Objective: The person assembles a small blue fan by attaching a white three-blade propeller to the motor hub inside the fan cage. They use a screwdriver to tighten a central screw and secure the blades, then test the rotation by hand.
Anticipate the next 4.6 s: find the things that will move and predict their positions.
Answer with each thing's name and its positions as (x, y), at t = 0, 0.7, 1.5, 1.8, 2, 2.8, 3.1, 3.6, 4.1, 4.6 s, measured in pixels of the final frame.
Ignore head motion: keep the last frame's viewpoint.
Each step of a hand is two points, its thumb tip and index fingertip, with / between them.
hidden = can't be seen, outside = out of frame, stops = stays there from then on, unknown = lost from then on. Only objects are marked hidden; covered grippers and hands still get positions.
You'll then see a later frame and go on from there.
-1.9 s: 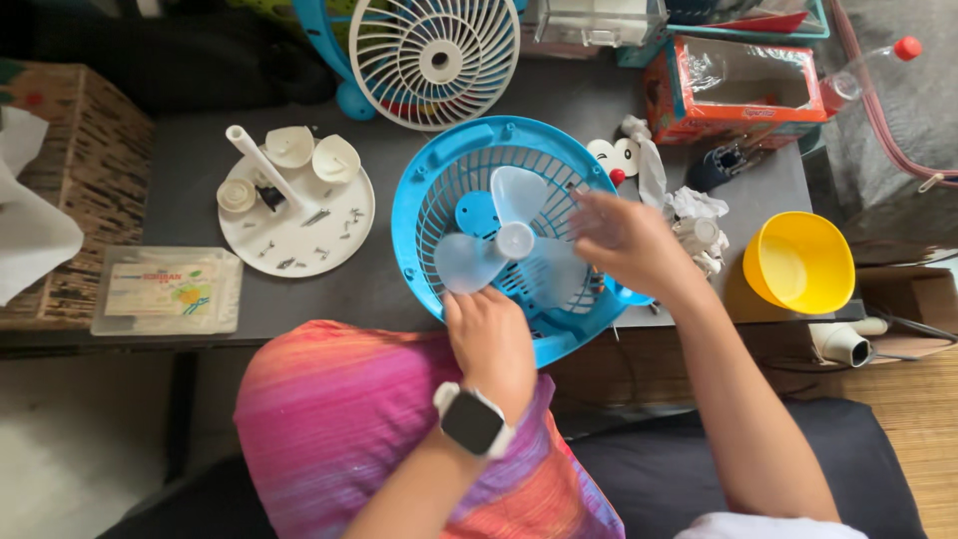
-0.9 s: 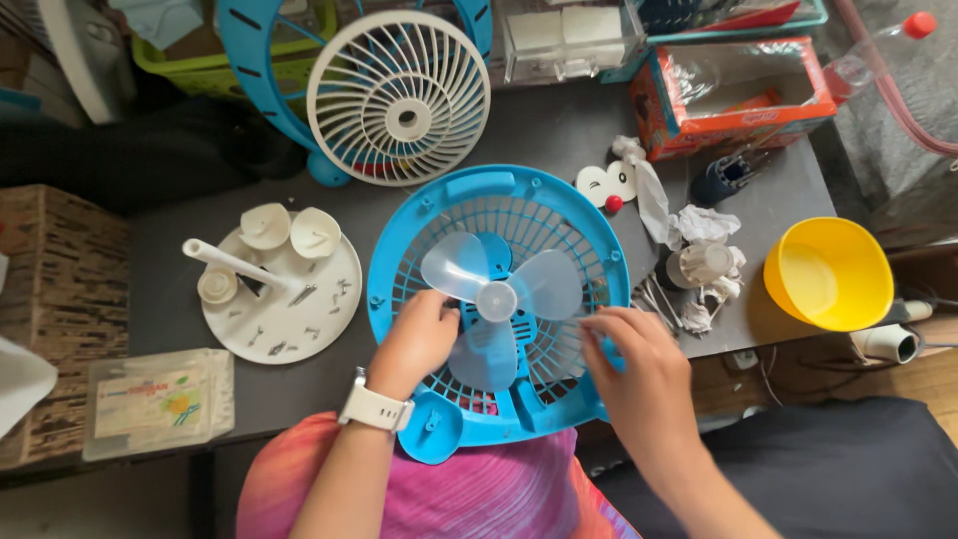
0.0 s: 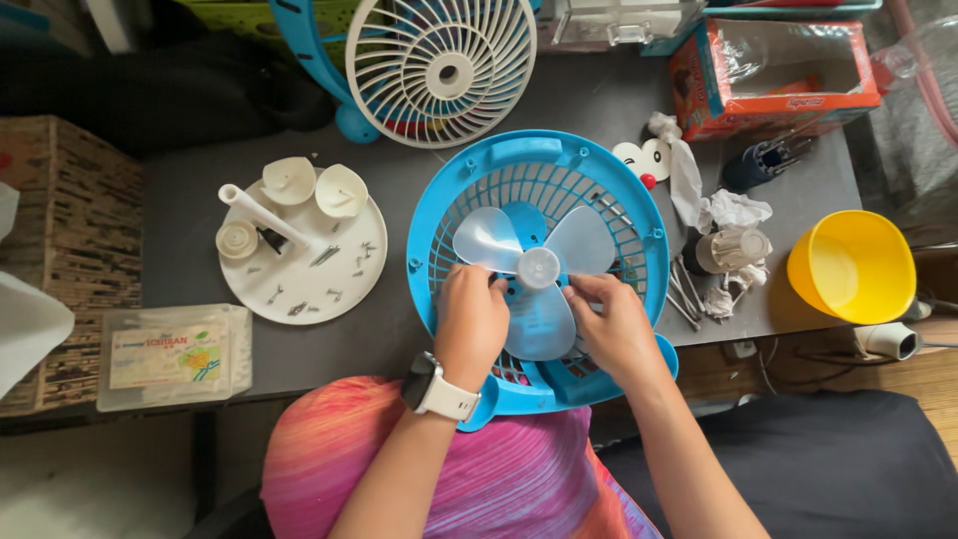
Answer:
translucent three-blade propeller on blue motor mount: (537, 269) (541, 269) (594, 233) (604, 222) (620, 233) (642, 257) (638, 269) (631, 264) (638, 270) (628, 274)
left hand: (501, 282)/(496, 278) (509, 279)/(493, 265) (550, 260)/(532, 281) (539, 252)/(539, 241) (533, 251)/(544, 231) (549, 275)/(546, 235) (549, 282)/(549, 235) (545, 276)/(547, 235) (552, 277)/(555, 242) (552, 273)/(556, 249)
right hand: (563, 292)/(566, 279) (569, 294)/(558, 279) (627, 266)/(612, 250) (638, 258)/(621, 248) (643, 257)/(616, 253) (639, 284)/(635, 255) (641, 288)/(631, 254) (634, 282)/(623, 253) (645, 283)/(637, 253) (640, 291)/(639, 272)

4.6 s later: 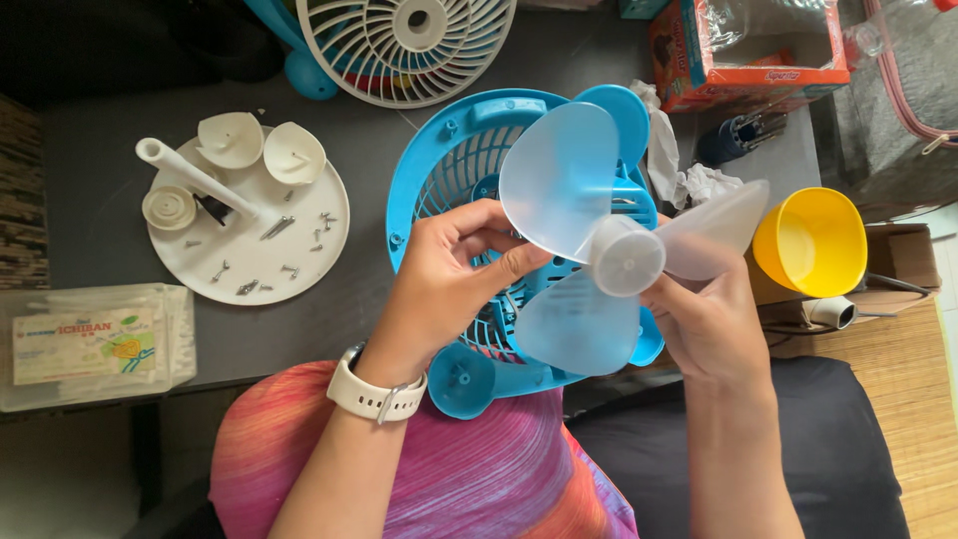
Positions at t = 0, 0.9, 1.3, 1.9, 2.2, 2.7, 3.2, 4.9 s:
translucent three-blade propeller on blue motor mount: (621, 255) (640, 203) (622, 216) (588, 234) (588, 238) (578, 245) (603, 250) (565, 236)
left hand: (547, 255)/(550, 228) (242, 212)/(259, 197) (281, 213)/(284, 222) (494, 360)/(522, 334) (539, 315)/(581, 284) (541, 305)/(579, 277) (571, 308)/(585, 283) (522, 261)/(516, 217)
right hand: (636, 274)/(635, 252) (650, 236)/(637, 208) (637, 253)/(620, 212) (615, 263)/(607, 234) (612, 269)/(608, 242) (607, 274)/(607, 261) (616, 272)/(610, 246) (637, 239)/(635, 207)

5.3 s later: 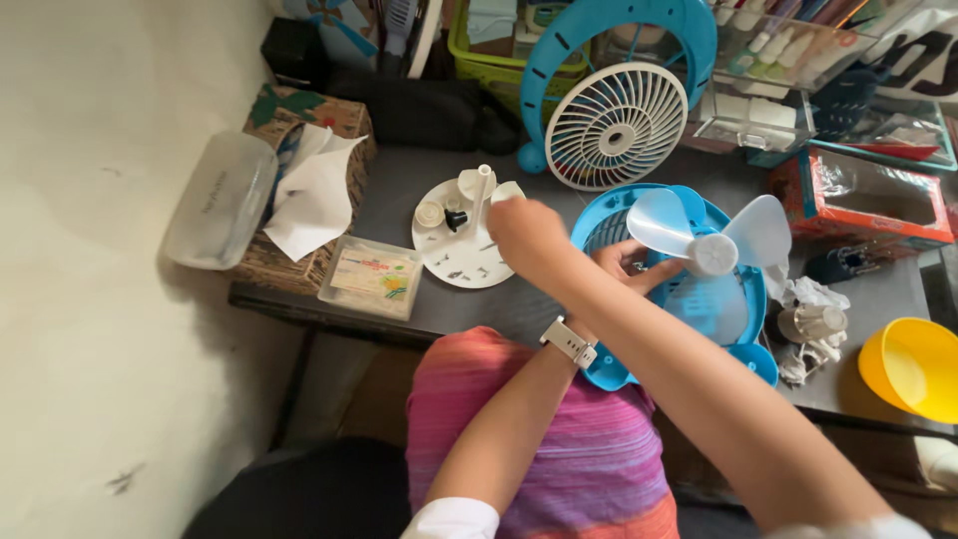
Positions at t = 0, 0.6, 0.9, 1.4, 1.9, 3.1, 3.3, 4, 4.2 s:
translucent three-blade propeller on blue motor mount: (709, 256) (711, 255) (701, 266) (691, 283) (677, 295) (674, 290) (672, 285) stops
long silver screw: hidden hidden (641, 335) (784, 306) (764, 279) (745, 275) (745, 270) hidden hidden
left hand: (679, 267)/(672, 252) (679, 265)/(675, 251) (677, 275)/(673, 263) (669, 288)/(658, 255) (656, 294)/(640, 260) (658, 291)/(640, 258) (658, 287)/(639, 254) stops
right hand: (501, 242)/(502, 239) (489, 237)/(490, 235) (674, 368)/(677, 343) (793, 327)/(806, 312) (769, 298)/(792, 280) (740, 307)/(750, 277) (738, 284)/(758, 268) (733, 304)/(747, 274) (743, 293)/(747, 273)

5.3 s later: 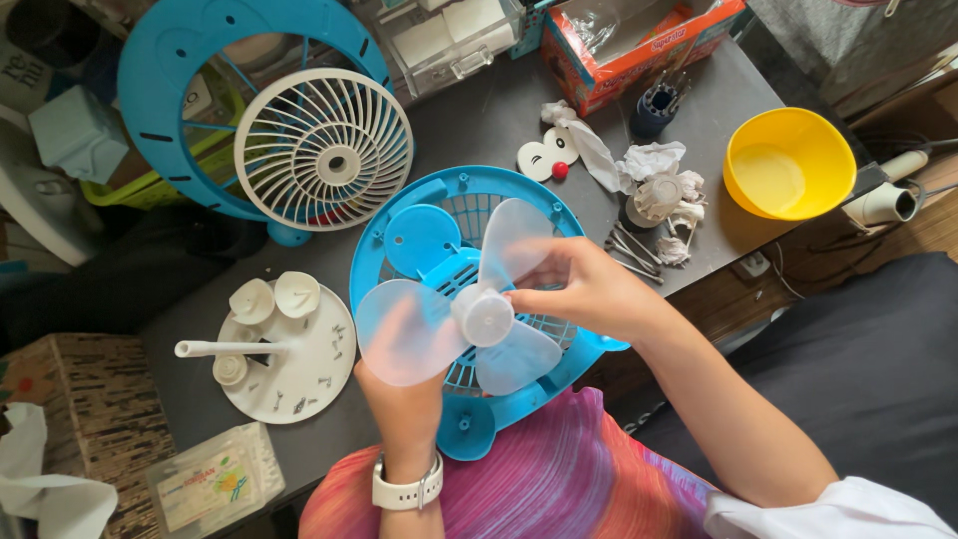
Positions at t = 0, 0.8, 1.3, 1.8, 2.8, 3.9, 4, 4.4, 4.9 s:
blue rear fan cage: (472, 295) (472, 295) (472, 295) (463, 284) (517, 247) (490, 247) (490, 245) (488, 235) (476, 240)
translucent three-blade propeller on blue motor mount: (481, 314) (483, 267) (486, 224) (501, 207) (532, 221) (510, 231) (510, 225) (513, 217) (497, 224)
left hand: (457, 331)/(419, 300) (453, 321)/(440, 288) (452, 273)/(454, 276) (473, 232)/(476, 237) (503, 263)/(488, 238) (486, 268)/(474, 251) (486, 272)/(473, 255) (485, 284)/(473, 267) (483, 290)/(473, 274)
right hand: (508, 305)/(490, 275) (518, 275)/(503, 262) (540, 214)/(521, 216) (533, 197)/(519, 208) (569, 227)/(556, 224) (540, 237)/(531, 237) (548, 225)/(537, 223) (556, 210)/(546, 205) (537, 225)/(532, 223)

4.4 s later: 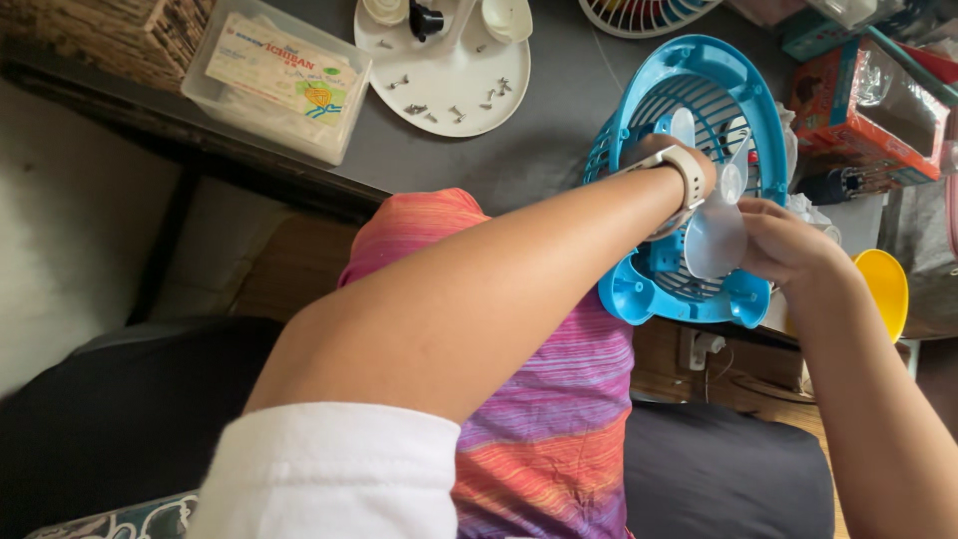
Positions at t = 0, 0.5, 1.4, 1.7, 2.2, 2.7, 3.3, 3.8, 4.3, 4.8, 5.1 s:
blue rear fan cage: (692, 183) (688, 176) (683, 195) (683, 189) (680, 201) (672, 203) (650, 215) (637, 210) (638, 196) (635, 194) (616, 191)
translucent three-blade propeller on blue motor mount: (718, 189) (710, 182) (699, 202) (696, 199) (695, 205) (687, 210) (671, 216) (660, 214) (660, 199) (662, 199) (639, 196)
left hand: (677, 213)/(665, 193) (670, 216)/(658, 198) (655, 220)/(646, 203) (648, 222)/(640, 206) (644, 221)/(634, 205) (636, 220)/(626, 203) (643, 230)/(631, 211) (633, 238)/(620, 221) (627, 211)/(619, 190) (625, 216)/(621, 185) (620, 218)/(617, 182)
right hand: (728, 216)/(715, 206) (717, 212)/(702, 208) (710, 226)/(691, 223) (710, 226)/(692, 220) (703, 230)/(686, 221) (695, 234)/(687, 218) (685, 242)/(669, 235) (681, 237)/(678, 232) (676, 243)/(673, 229) (693, 241)/(690, 235) (818, 296)/(818, 288)

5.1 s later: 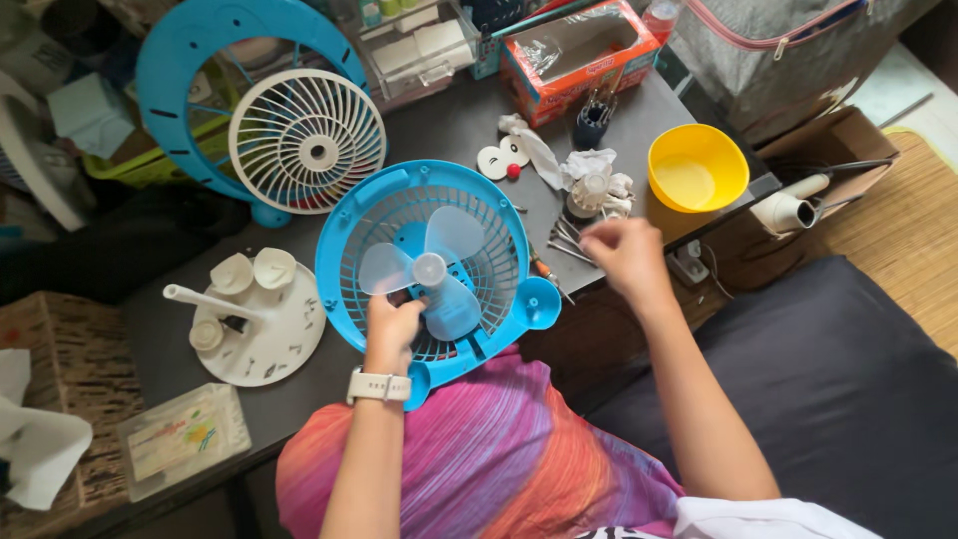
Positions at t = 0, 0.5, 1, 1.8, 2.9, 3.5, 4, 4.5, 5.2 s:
orange-and-black screwdriver: (546, 275) (509, 261) (455, 240) (437, 244) (447, 254) stops
right hand: (572, 244)/(573, 234) (583, 227)/(593, 196) (469, 261)/(444, 214) (449, 265)/(414, 227) (434, 265)/(436, 245) (432, 270)/(428, 249) (435, 271)/(444, 250) (444, 269)/(428, 254) (438, 269)/(436, 249)

